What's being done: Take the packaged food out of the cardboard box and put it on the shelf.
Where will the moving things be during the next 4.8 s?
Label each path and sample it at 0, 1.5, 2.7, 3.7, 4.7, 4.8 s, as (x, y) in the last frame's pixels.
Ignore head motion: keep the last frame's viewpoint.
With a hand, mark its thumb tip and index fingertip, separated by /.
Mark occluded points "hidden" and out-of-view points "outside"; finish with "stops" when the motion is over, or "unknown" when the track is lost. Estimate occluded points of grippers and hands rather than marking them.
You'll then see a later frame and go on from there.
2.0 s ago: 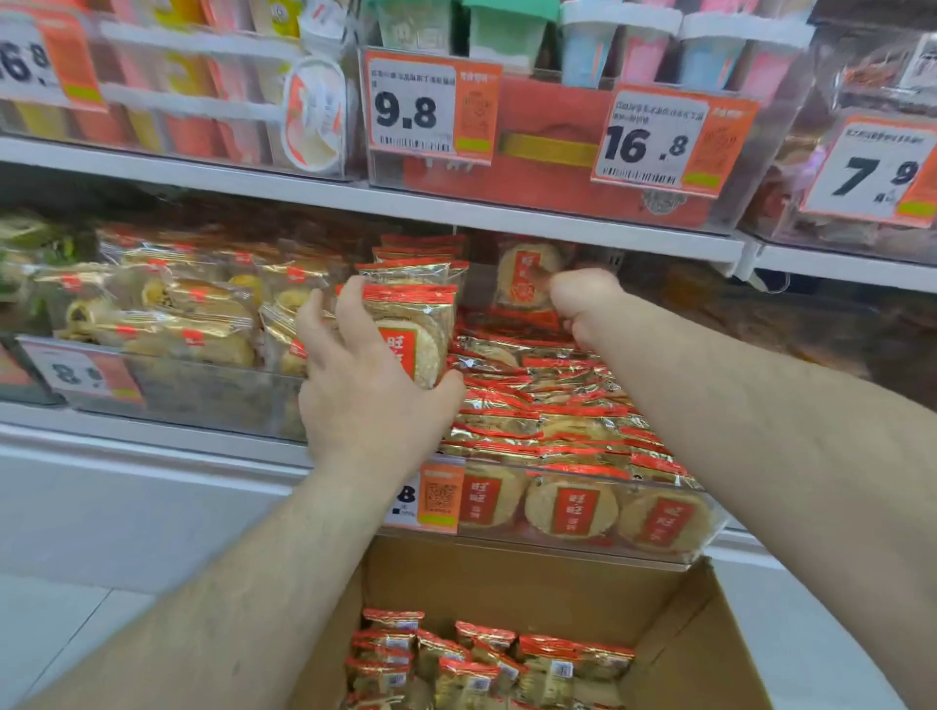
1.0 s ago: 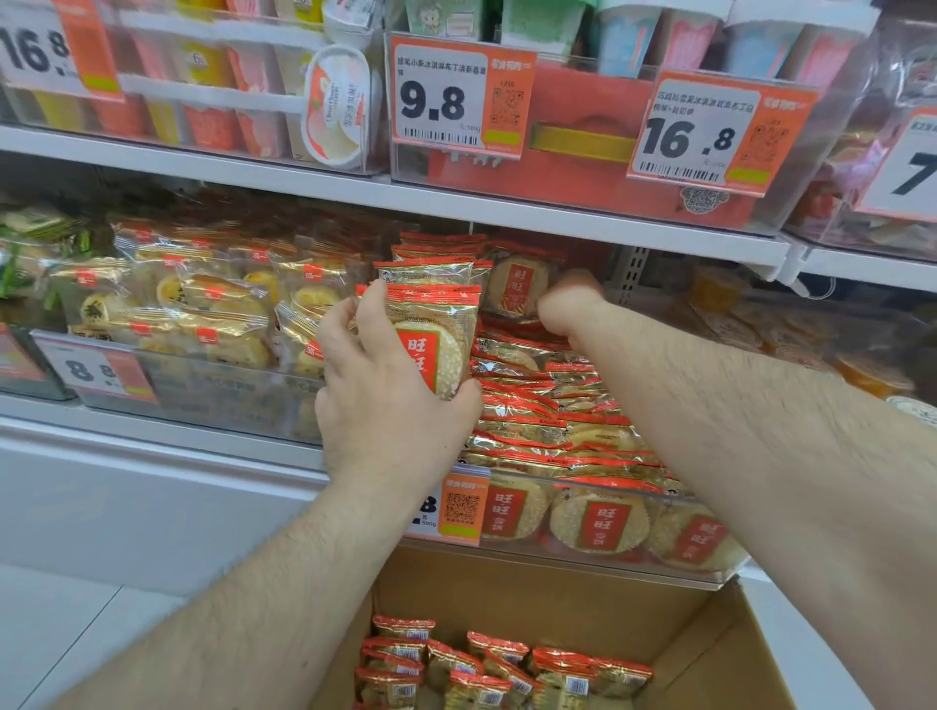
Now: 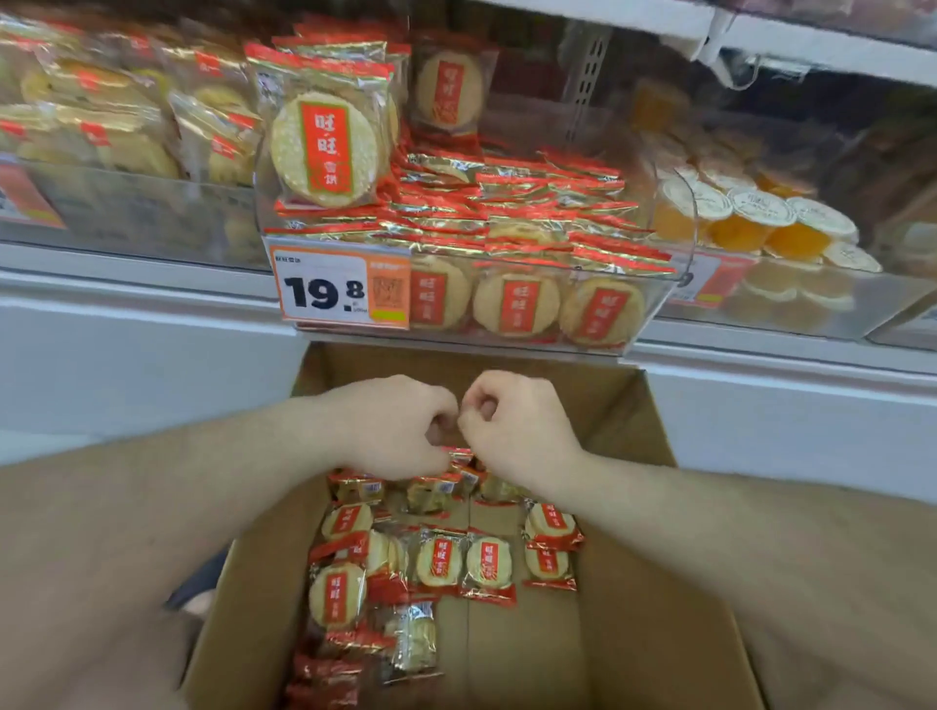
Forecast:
red-edged rice cracker packet: (550, 520) (550, 520) (500, 426) (475, 355) (517, 132) (516, 114)
red-edged rice cracker packet: hidden (419, 469) (441, 431) hidden hidden hidden
left hand: (445, 458)/(447, 443) (420, 463)/(431, 440) (442, 469)/(488, 387) (469, 293)/(489, 290) (381, 205)/(304, 103) (391, 211)/(289, 95)
right hand: (469, 408)/(467, 418) (481, 453)/(485, 465) (443, 485)/(505, 392) (491, 353)/(483, 342) (512, 126)/(525, 147) (512, 104)/(525, 126)

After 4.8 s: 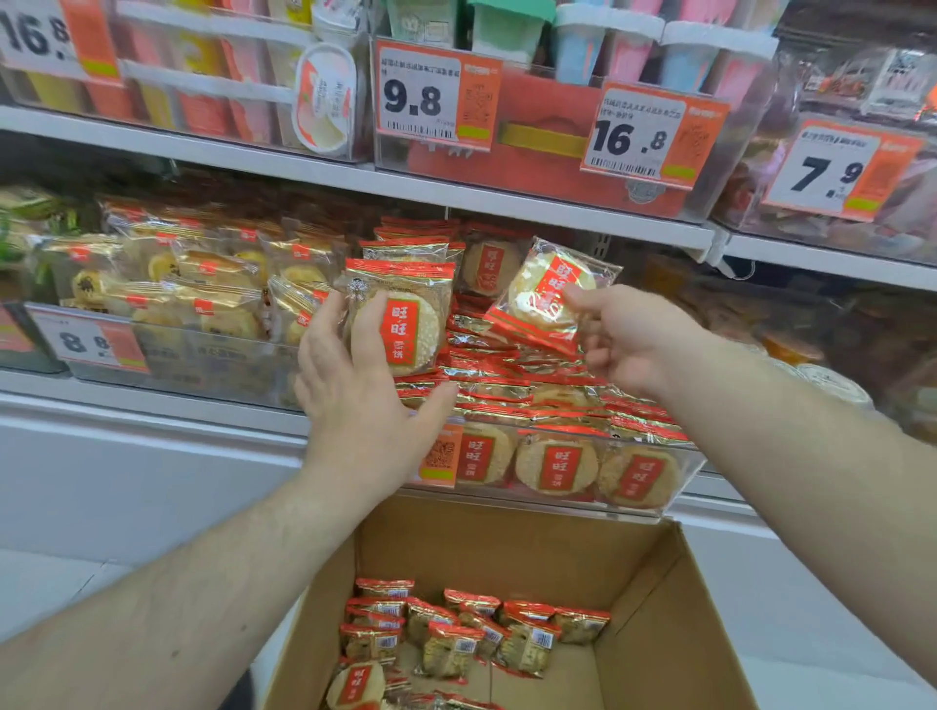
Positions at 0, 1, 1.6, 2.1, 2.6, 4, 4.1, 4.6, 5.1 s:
red-edged rice cracker packet: (550, 293) (486, 278) stops
red-edged rice cracker packet: outside outside outside outside outside (437, 629) (436, 622) (490, 587) hidden
red-edged rice cracker packet: hidden hidden hidden hidden hidden (529, 636) (541, 625) (542, 564) (531, 520)
left hand: (449, 383)/(376, 296) (459, 391)/(380, 303) (513, 418)/(477, 343) (497, 653)/(506, 619) (457, 683)/(465, 641) (427, 657)/(466, 585) (425, 652)/(467, 574) (486, 613)/(536, 523) (543, 549)/(541, 429)
right hand: (552, 295)/(562, 310) (512, 287)/(508, 297) (530, 315)/(550, 303) (529, 658)/(535, 668) outside (552, 647)/(544, 635) (559, 636)/(555, 636) (566, 603)/(602, 646) (549, 550)/(624, 568)

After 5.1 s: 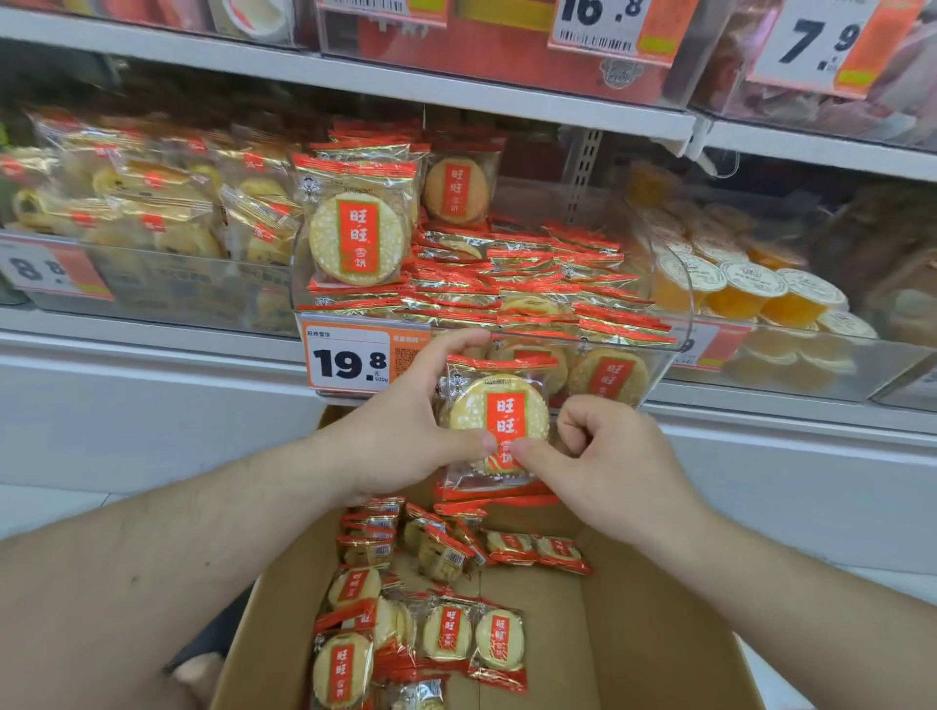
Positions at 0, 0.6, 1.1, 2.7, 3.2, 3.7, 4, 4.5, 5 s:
red-edged rice cracker packet: (499, 422) (510, 348) (484, 178) (456, 205) stops
red-edged rice cracker packet: (559, 552) (559, 552) (559, 552) (559, 552) (555, 546) (551, 541) (485, 500) (421, 504) (416, 519)
left hand: (506, 442)/(503, 329) (464, 337)/(422, 230) (408, 299)/(317, 212) (466, 344)/(455, 287) (462, 549)/(482, 508) (451, 533)/(455, 499) (458, 476)/(449, 459) (423, 501)/(441, 473) (408, 526)/(443, 495)
right hand: (512, 443)/(583, 455) (515, 333)/(519, 343) (484, 163)/(503, 150) (498, 283)/(522, 315) (544, 572)/(548, 556) (547, 589)/(555, 569) (485, 549)/(494, 530) (516, 538)/(518, 540) (525, 555)/(521, 554)

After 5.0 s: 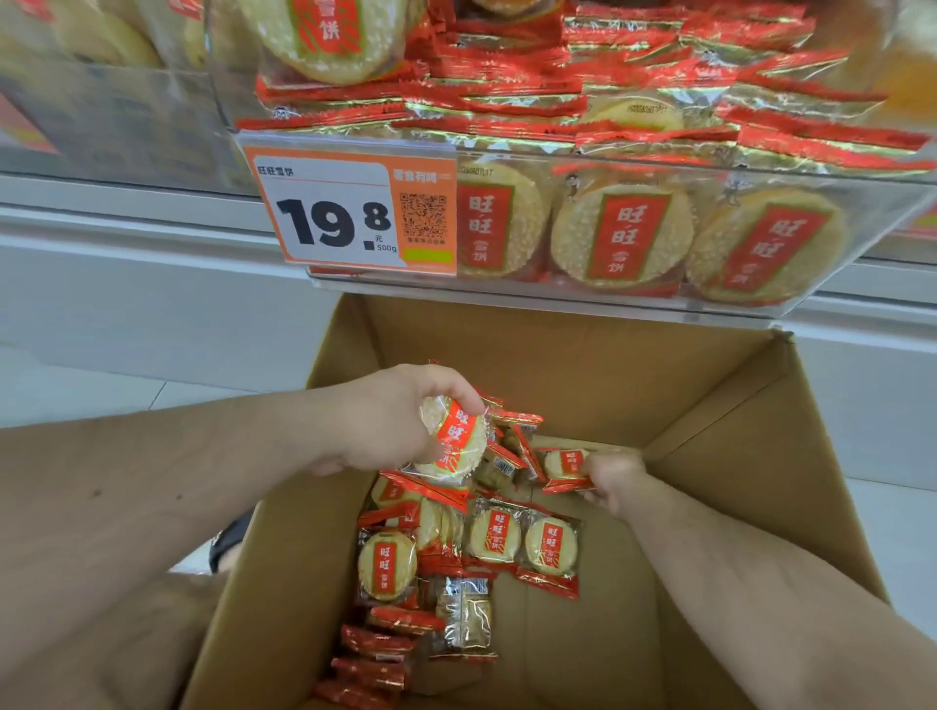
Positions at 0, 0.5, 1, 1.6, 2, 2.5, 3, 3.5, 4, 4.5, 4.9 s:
red-edged rice cracker packet: (449, 441) (467, 432) hidden hidden hidden hidden hidden hidden hidden hidden hidden
red-edged rice cracker packet: (567, 467) (620, 426) (561, 338) (589, 315) outside outside outside stops
left hand: (442, 446)/(485, 412) (456, 450)/(525, 370) (522, 416)/(595, 200) (583, 348)/outside (380, 6)/outside (413, 102)/outside (410, 108)/outside (454, 71)/outside (480, 506)/(488, 448) (451, 508)/(460, 455) (460, 510)/(477, 429)
right hand: (586, 468)/(581, 466) (644, 444)/(663, 442) (582, 370)/(644, 397) (602, 325)/(598, 270) outside outside outside outside (514, 444)/(524, 445) (553, 574)/(569, 520) (556, 558)/(557, 534)

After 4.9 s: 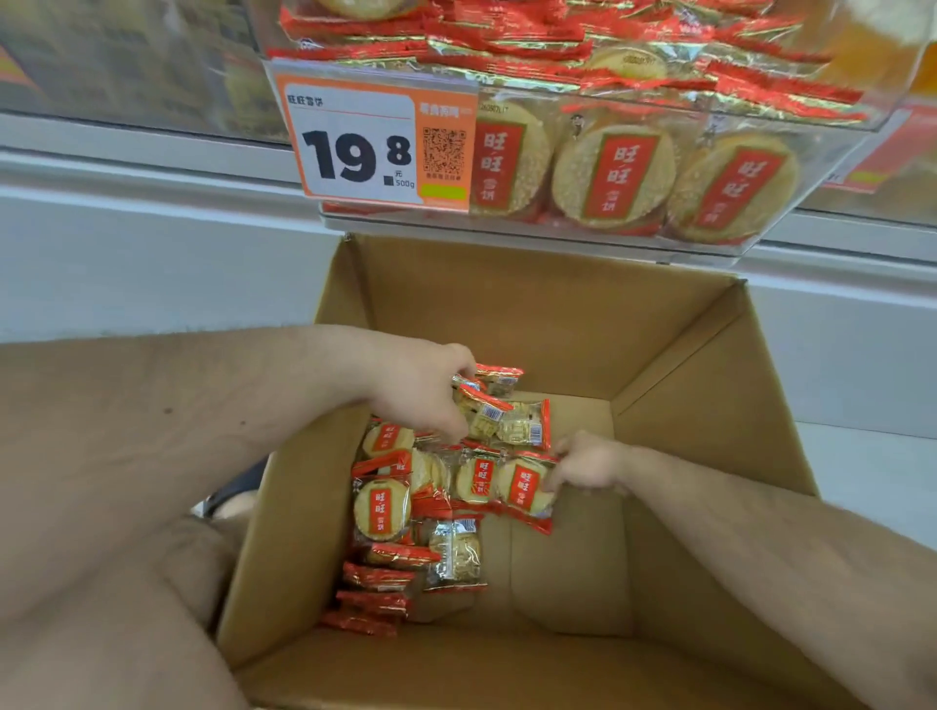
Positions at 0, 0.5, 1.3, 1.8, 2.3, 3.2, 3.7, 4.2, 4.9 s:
red-edged rice cracker packet: (524, 487) (457, 383) (450, 357) (486, 329) hidden hidden hidden hidden hidden
red-edged rice cracker packet: (523, 425) (525, 424) (531, 377) (581, 286) (546, 233) outside outside outside outside
left hand: (465, 435)/(474, 369) (452, 410)/(505, 353) (446, 396)/(494, 312) (494, 377)/(544, 241) (568, 261)/(603, 85) (390, 2)/outside (426, 60)/outside (431, 48)/outside (475, 349)/(481, 322)
right hand: (540, 492)/(539, 473) (526, 407)/(529, 412) (577, 388)/(571, 389) (673, 319)/(669, 311) (600, 342)/(595, 310) outside outside outside (503, 285)/(510, 299)

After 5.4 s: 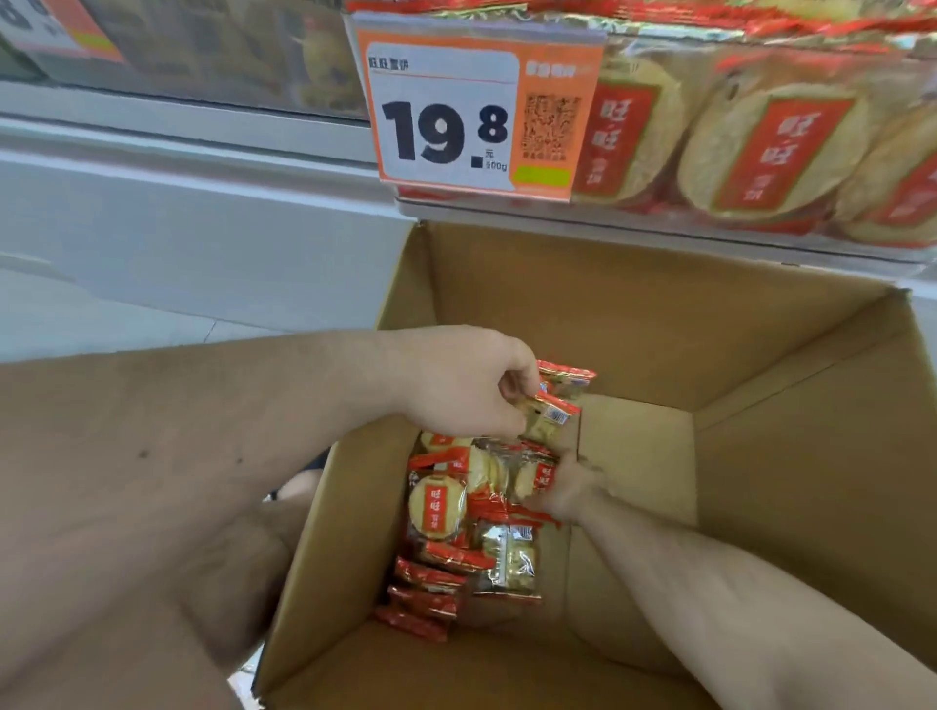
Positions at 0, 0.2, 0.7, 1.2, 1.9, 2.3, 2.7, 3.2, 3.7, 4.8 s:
red-edged rice cracker packet: (537, 480) (533, 510) (537, 458) (501, 417) (498, 394) (587, 380) hidden hidden hidden hidden
red-edged rice cracker packet: hidden hidden hidden (552, 423) (646, 414) (731, 324) (644, 303) (696, 317) outside outside
left hand: (526, 415)/(541, 386) (527, 409)/(539, 381) (537, 424)/(530, 335) (482, 406)/(530, 357) (484, 372)/(527, 334) (559, 369)/(594, 298) (633, 313)/(627, 227) (676, 321)/(743, 106) outside outside
right hand: (515, 500)/(559, 458) (547, 505)/(561, 477) (569, 440)/(584, 425) (559, 405)/(567, 405) (694, 448)/(707, 454) (786, 409)/(849, 443) (674, 423)/(709, 432) (737, 289)/(726, 246) outside outside

